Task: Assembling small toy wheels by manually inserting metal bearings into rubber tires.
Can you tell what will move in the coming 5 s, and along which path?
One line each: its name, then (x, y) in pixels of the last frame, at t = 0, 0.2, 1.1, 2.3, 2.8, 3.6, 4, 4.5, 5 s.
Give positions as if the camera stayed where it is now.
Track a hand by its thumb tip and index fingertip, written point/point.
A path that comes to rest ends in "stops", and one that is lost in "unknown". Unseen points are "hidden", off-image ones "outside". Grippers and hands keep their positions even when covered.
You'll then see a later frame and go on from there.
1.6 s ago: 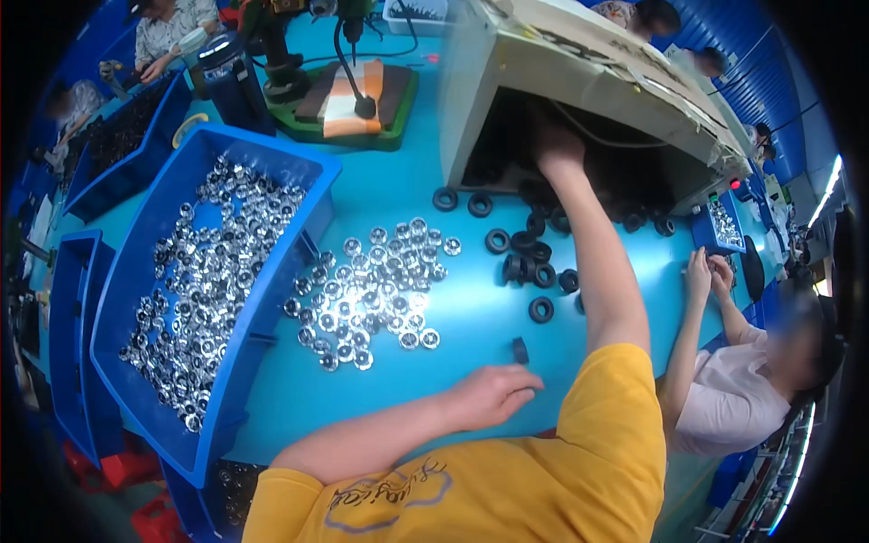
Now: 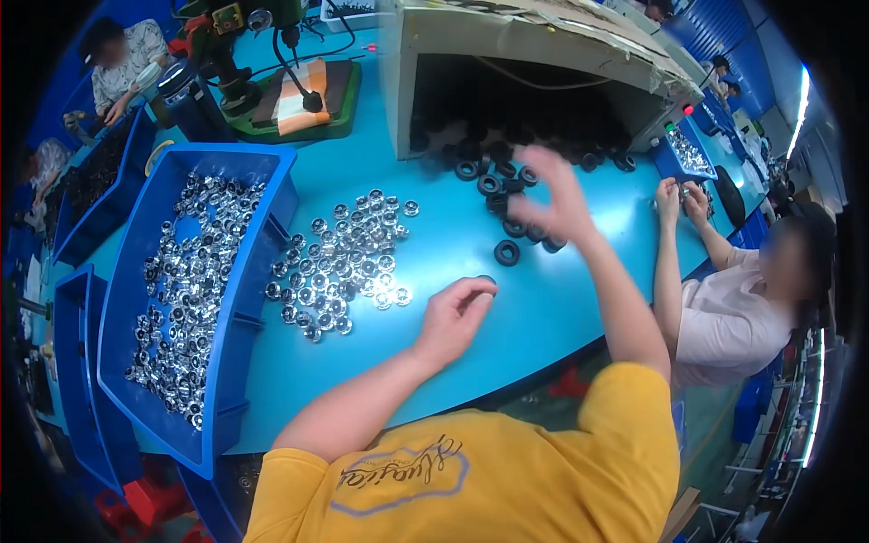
black rubber tire: hidden hidden hidden (393, 241) (352, 259) (345, 265) (343, 262) (334, 271) (332, 269)
shiny metal bearing: hidden hidden hidden hidden hidden (405, 223) (407, 230) (396, 242) (389, 247)
bunch of black rubber tires: (516, 206) (513, 208) (503, 185) stops
left hand: (487, 301)/(492, 292) (485, 302)/(490, 292) (497, 317)/(503, 309) (375, 256)/(382, 243) (334, 267)/(348, 263) (327, 273)/(341, 263) (324, 270)/(336, 260) (305, 272)/(335, 248) (301, 267)/(341, 251)
right hand: (516, 201)/(518, 157) (477, 279)/(474, 245) (405, 183)/(398, 164) (391, 263)/(394, 204) (403, 254)/(403, 229) (405, 237)/(409, 220) (407, 240)/(400, 220) (398, 253)/(385, 231) (396, 249)/(386, 236)

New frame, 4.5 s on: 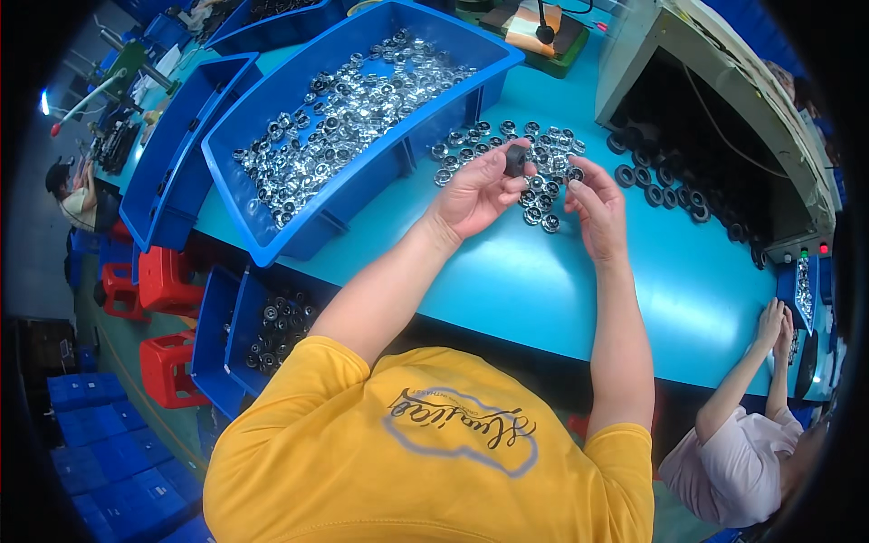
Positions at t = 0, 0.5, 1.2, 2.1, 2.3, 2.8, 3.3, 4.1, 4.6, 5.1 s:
black rubber tire: (516, 160) (514, 159) (513, 158) (531, 173) (537, 176) (528, 179) (522, 180) (528, 176) (528, 178) (523, 182)
shiny metal bearing: (574, 175) (566, 175) (577, 173) (543, 178) (542, 180) (532, 182) hidden hidden (528, 180) (523, 186)
left hand: (492, 145)/(527, 144) (488, 140)/(530, 149) (487, 140)/(531, 149) (515, 162)/(543, 161) (526, 174)/(548, 164) (531, 177)/(543, 168) (529, 180)/(535, 172) (529, 176)/(542, 170) (533, 183)/(544, 169) (527, 185)/(534, 167)
right hand: (572, 184)/(569, 161) (572, 179)/(567, 166) (574, 181)/(578, 159) (539, 193)/(552, 173) (540, 196)/(549, 176) (531, 199)/(541, 170) (529, 197)/(533, 180) stops

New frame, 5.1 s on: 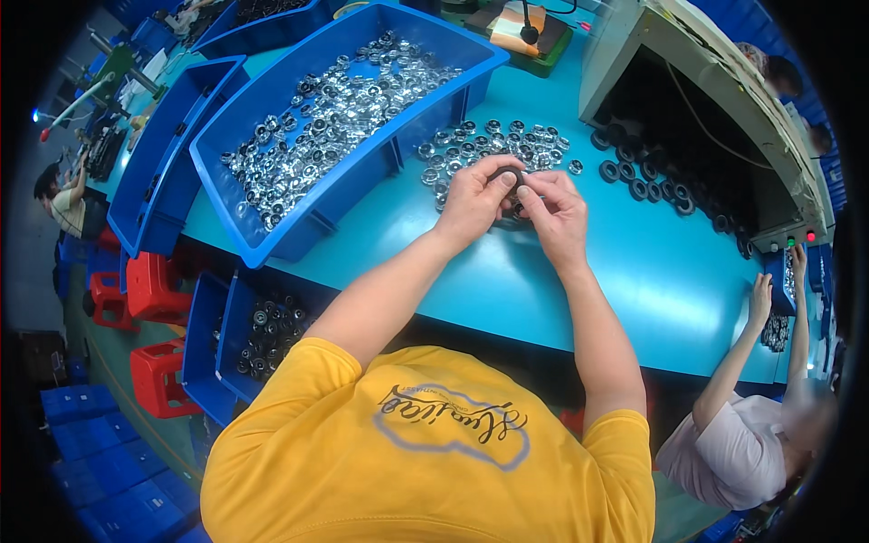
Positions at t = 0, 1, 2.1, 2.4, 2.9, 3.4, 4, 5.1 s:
black rubber tire: (509, 179) (500, 199) (370, 217) stops
shiny metal bearing: (509, 182) (498, 192) hidden hidden (369, 221) stops
black rubber tire: (608, 171) (608, 171) (608, 171) (611, 173) (504, 241) (483, 245) stops
left hand: (513, 182)/(520, 164) (502, 219)/(511, 182) (379, 232)/(388, 217) (408, 236)/(423, 221) (488, 228)/(512, 209) (468, 231)/(500, 214) (496, 260)/(497, 223) (502, 263)/(498, 223)
right hand: (522, 192)/(520, 179) (510, 198)/(504, 186) (641, 179)/(642, 169) (608, 183)/(615, 173) (507, 255)/(506, 241) (540, 235)/(546, 212) stops

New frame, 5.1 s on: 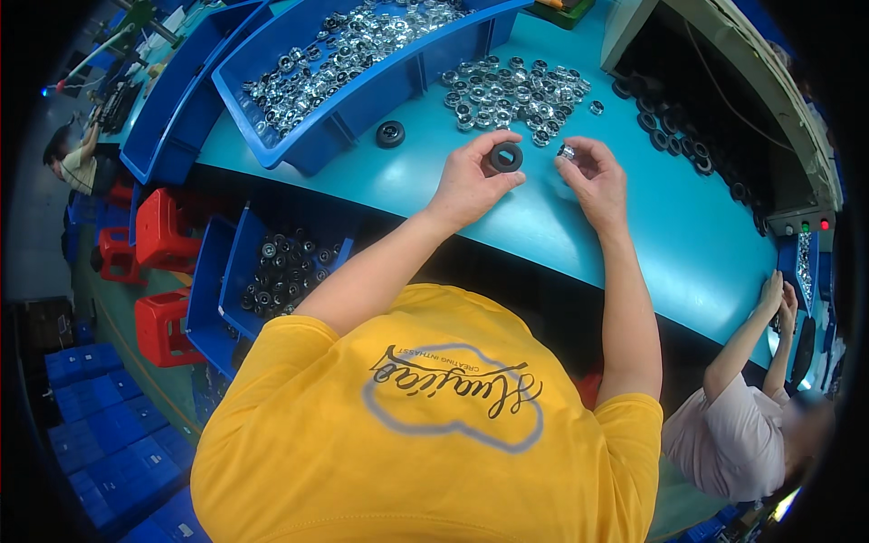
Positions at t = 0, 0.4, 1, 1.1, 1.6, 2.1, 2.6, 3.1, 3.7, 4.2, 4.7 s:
shiny metal bearing: (566, 152) (565, 153) (565, 153) (565, 154) (565, 154) (555, 155) (519, 159) (516, 164) (508, 162) stops
left hand: (522, 181)/(519, 142) (515, 174)/(517, 124) (509, 158)/(521, 134) (505, 153)/(521, 135) (478, 127)/(517, 137) (486, 133)/(517, 137) (499, 149)/(519, 139) (512, 161)/(522, 145) (513, 164)/(522, 154) (510, 160)/(524, 150) (513, 179)/(517, 137)

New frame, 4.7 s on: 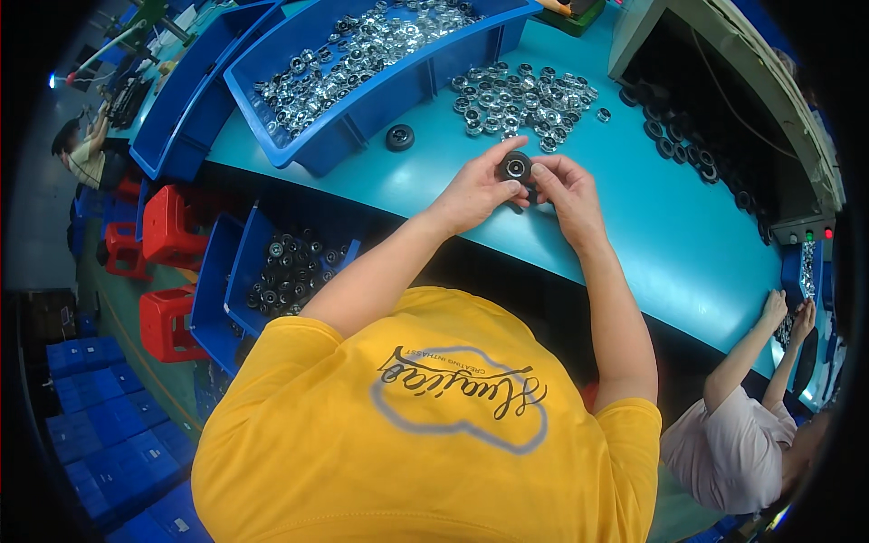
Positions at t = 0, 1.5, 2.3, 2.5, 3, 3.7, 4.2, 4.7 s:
black rubber tire: (515, 168) (529, 174) (443, 151) (430, 148) (383, 140) stops
shiny metal bearing: (515, 167) hidden hidden hidden (383, 139) stops
black rubber tire: (665, 147) (665, 147) (673, 152) (674, 152) (587, 124) (516, 156) stops
shiny metal bearing: (603, 115) (603, 115) (603, 115) (603, 115) (603, 115) (603, 115) (612, 124) (595, 131)
left hand: (521, 185)/(525, 143) (529, 191)/(536, 159) (429, 142)/(440, 119) (423, 142)/(436, 125) (516, 155)/(529, 136) (502, 152)/(529, 137) (505, 158)/(530, 139) (507, 163)/(530, 141)
right hand: (535, 169)/(529, 166) (536, 172)/(531, 167) (625, 140)/(626, 136) (654, 147)/(665, 142) (586, 148)/(594, 136) (599, 129)/(608, 111) (607, 129)/(617, 116) (591, 120)/(594, 109)

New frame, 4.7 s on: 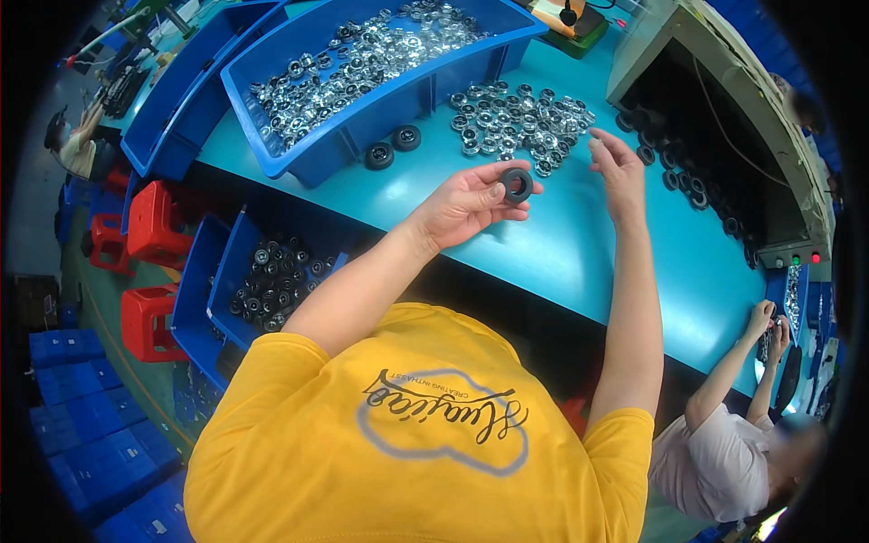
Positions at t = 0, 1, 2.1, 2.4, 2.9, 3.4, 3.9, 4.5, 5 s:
black rubber tire: (515, 186) (501, 182) (502, 180) (496, 181) (496, 185) (514, 188) (525, 197) (525, 198) (520, 188)
shiny metal bearing: (590, 156) (544, 174) (510, 180) (497, 181) (505, 184) (513, 187) (521, 194) (518, 190) (516, 186)
left hand: (504, 187)/(527, 166) (519, 201)/(511, 167) (498, 173)/(515, 164) (500, 177)/(508, 167) (502, 180)/(507, 170) (518, 205)/(521, 164) (525, 214)/(531, 174) (522, 211)/(533, 173) (522, 208)/(526, 165)
right hand: (588, 146)/(591, 134) (535, 182)/(542, 167) (508, 192)/(516, 174) (508, 195)/(518, 164) (502, 201)/(505, 179) (516, 191)/(515, 176) (526, 195)/(522, 185) (526, 196)/(525, 183) (533, 186)/(523, 180)

